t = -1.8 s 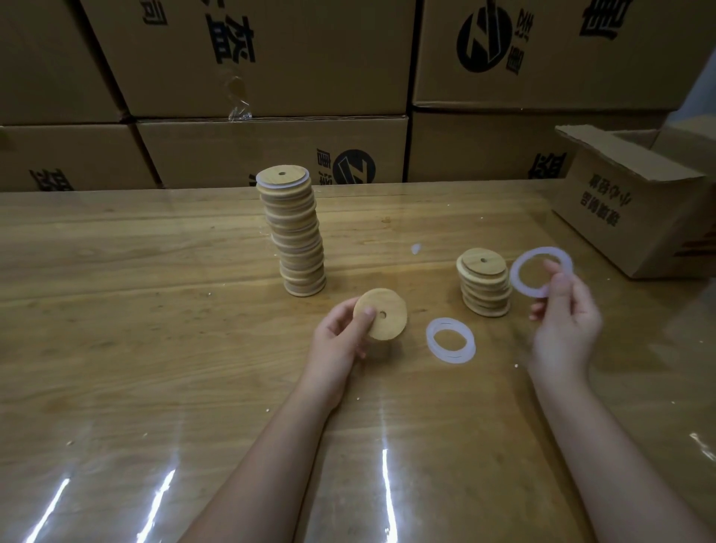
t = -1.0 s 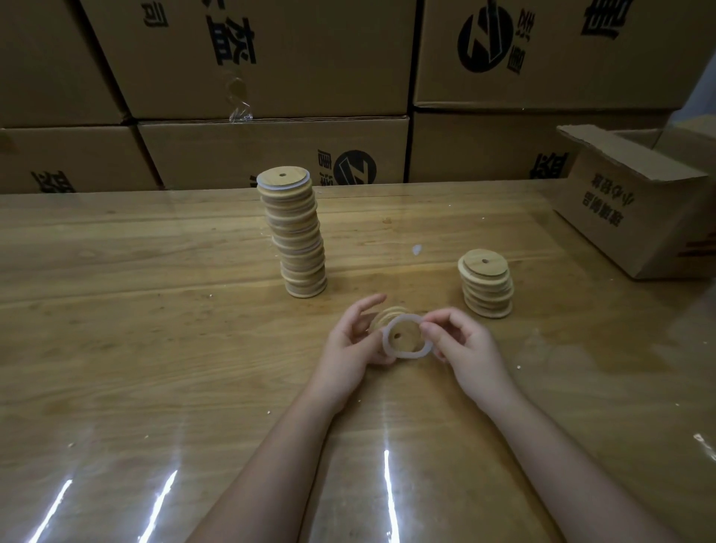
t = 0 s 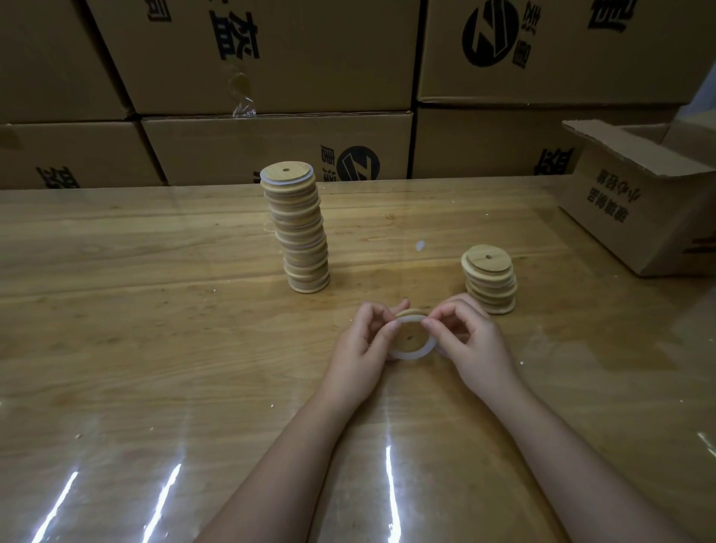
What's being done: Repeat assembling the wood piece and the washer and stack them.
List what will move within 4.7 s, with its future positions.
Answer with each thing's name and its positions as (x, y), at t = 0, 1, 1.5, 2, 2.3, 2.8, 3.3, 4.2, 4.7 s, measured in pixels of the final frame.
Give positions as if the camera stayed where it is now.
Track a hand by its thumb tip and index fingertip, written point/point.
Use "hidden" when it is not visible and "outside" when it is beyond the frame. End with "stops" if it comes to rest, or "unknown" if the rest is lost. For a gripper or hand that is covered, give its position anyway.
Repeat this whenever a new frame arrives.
left hand: (395, 322)/(393, 325) (392, 322)/(392, 326) (392, 323)/(392, 327) (391, 322)/(392, 325) (392, 321)/(392, 325) (390, 321)/(389, 325) (394, 320)/(400, 305) (401, 326)/(403, 309) (409, 333)/(407, 311)

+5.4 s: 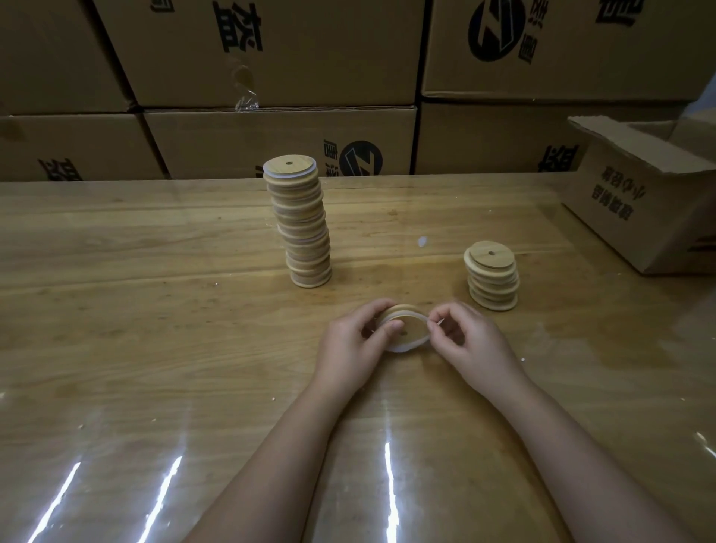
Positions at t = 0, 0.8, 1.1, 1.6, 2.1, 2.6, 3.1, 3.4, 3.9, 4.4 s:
left hand: (398, 321)/(394, 301) (396, 325)/(402, 308) (403, 323)/(402, 295) (404, 327)/(403, 307) (404, 325)/(403, 306) (403, 323)/(402, 304) (409, 324)/(409, 304) (404, 322)/(403, 304) stops

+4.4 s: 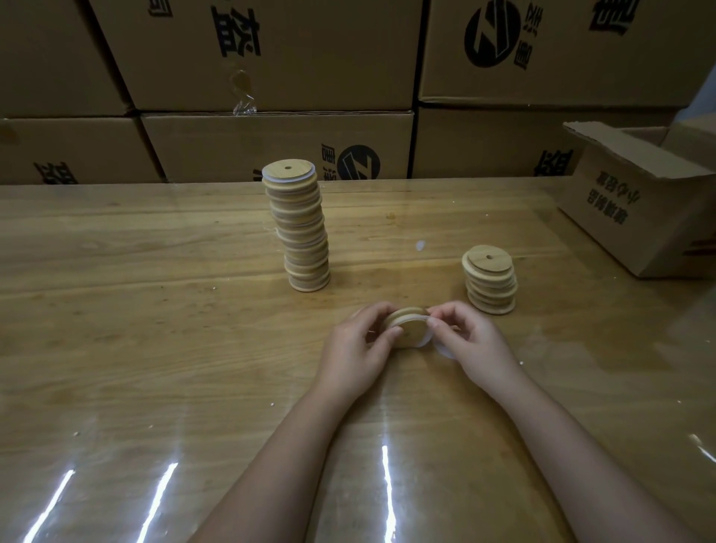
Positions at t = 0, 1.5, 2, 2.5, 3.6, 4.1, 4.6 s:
wooden disc with center hole: (407, 328) (404, 328) (402, 328) (407, 328) (399, 326) (404, 326) (387, 316)
translucent white ring washer: (409, 330) (405, 331) (402, 330) (407, 329) (399, 329) (404, 327) (388, 318)
left hand: (399, 327)/(398, 311) (400, 328)/(398, 307) (397, 331)/(393, 309) (399, 335)/(396, 310) (396, 341)/(391, 322) (398, 333)/(390, 301) (384, 329)/(381, 313)

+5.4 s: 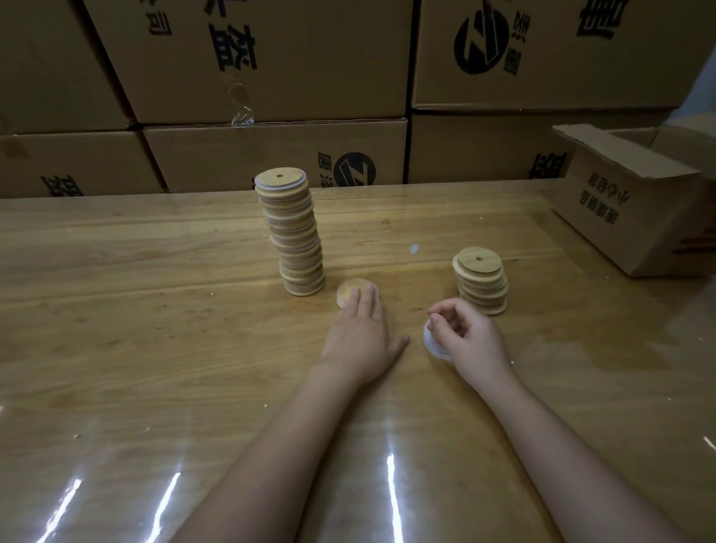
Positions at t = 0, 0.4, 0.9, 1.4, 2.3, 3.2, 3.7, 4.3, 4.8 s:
wooden disc with center hole: (357, 294) (345, 278) stops
translucent white ring washer: (357, 296) (351, 288) (344, 279) stops
wooden disc with center hole: (479, 262) (479, 262) (479, 262) (477, 260) (423, 276) (375, 293) (376, 293) (374, 305) (380, 302)
translucent white ring washer: (444, 339) (444, 339) (444, 339) (444, 339) (444, 339) (446, 337) (444, 336) (450, 342) (410, 347)
left hand: (406, 330)/(373, 287) (385, 304)/(360, 269) (376, 334)/(380, 326) (370, 338)/(378, 334) (377, 297)/(388, 298) (371, 302)/(371, 307) (371, 302)/(371, 307) (366, 300)/(375, 300) (381, 318)/(375, 304)
right hand: (432, 316)/(427, 315) (435, 314)/(431, 312) (484, 304)/(485, 266) (465, 304)/(464, 281) (432, 308)/(432, 296) (449, 328)/(444, 320) (450, 323)/(445, 304) (440, 326)/(440, 329) (417, 336)/(412, 330)

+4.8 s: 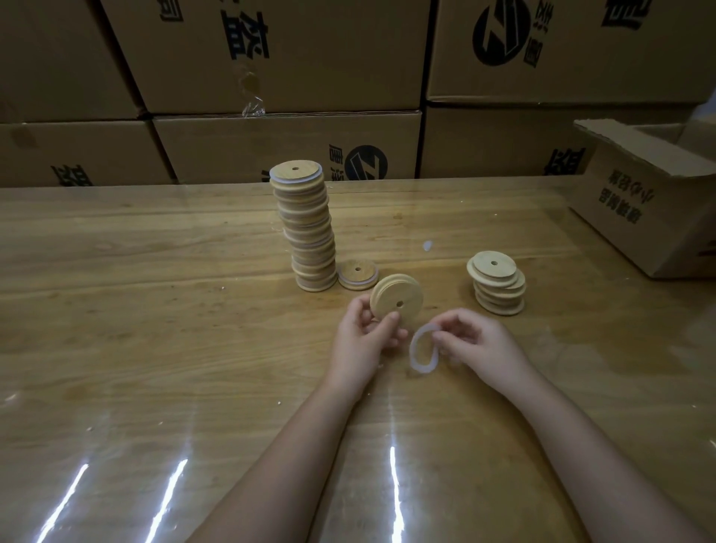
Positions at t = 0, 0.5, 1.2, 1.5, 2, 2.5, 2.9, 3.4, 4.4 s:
wooden disc with center hole: (396, 300) (418, 322) stops
translucent white ring washer: (425, 347) (431, 333) (431, 332) (431, 332) (429, 328) stops
left hand: (396, 316)/(390, 302) (416, 327)/(407, 304) (419, 329)/(414, 330) (413, 323)/(408, 325) (407, 321)/(404, 325) (405, 320)/(403, 325) (405, 319)/(403, 326) (405, 320)/(404, 325) (377, 303)/(387, 315)
right hand: (432, 336)/(428, 329) (440, 322)/(438, 316) (440, 318)/(443, 318) stops

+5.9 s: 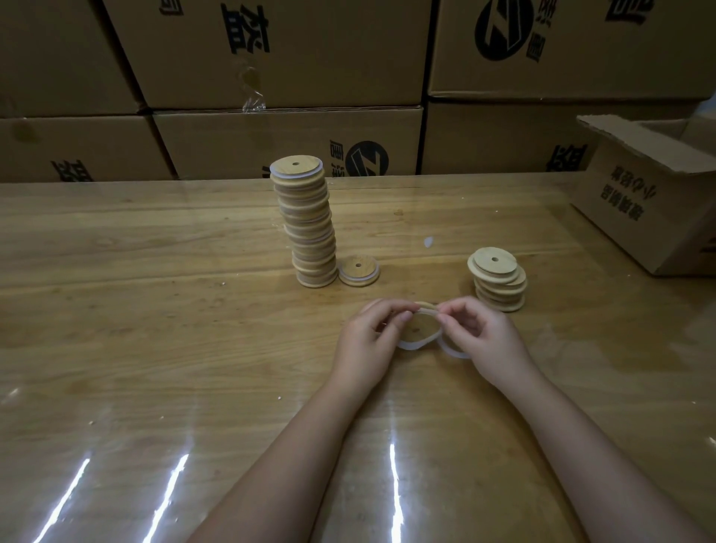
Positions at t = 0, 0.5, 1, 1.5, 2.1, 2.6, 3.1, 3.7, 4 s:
left hand: (406, 313)/(419, 307) (399, 311)/(412, 306) (416, 320)/(420, 298) (406, 314)/(412, 295) (413, 320)/(415, 311) (414, 325)/(420, 314) (414, 324)/(416, 322) (408, 320)/(404, 321) (407, 318)/(405, 319)

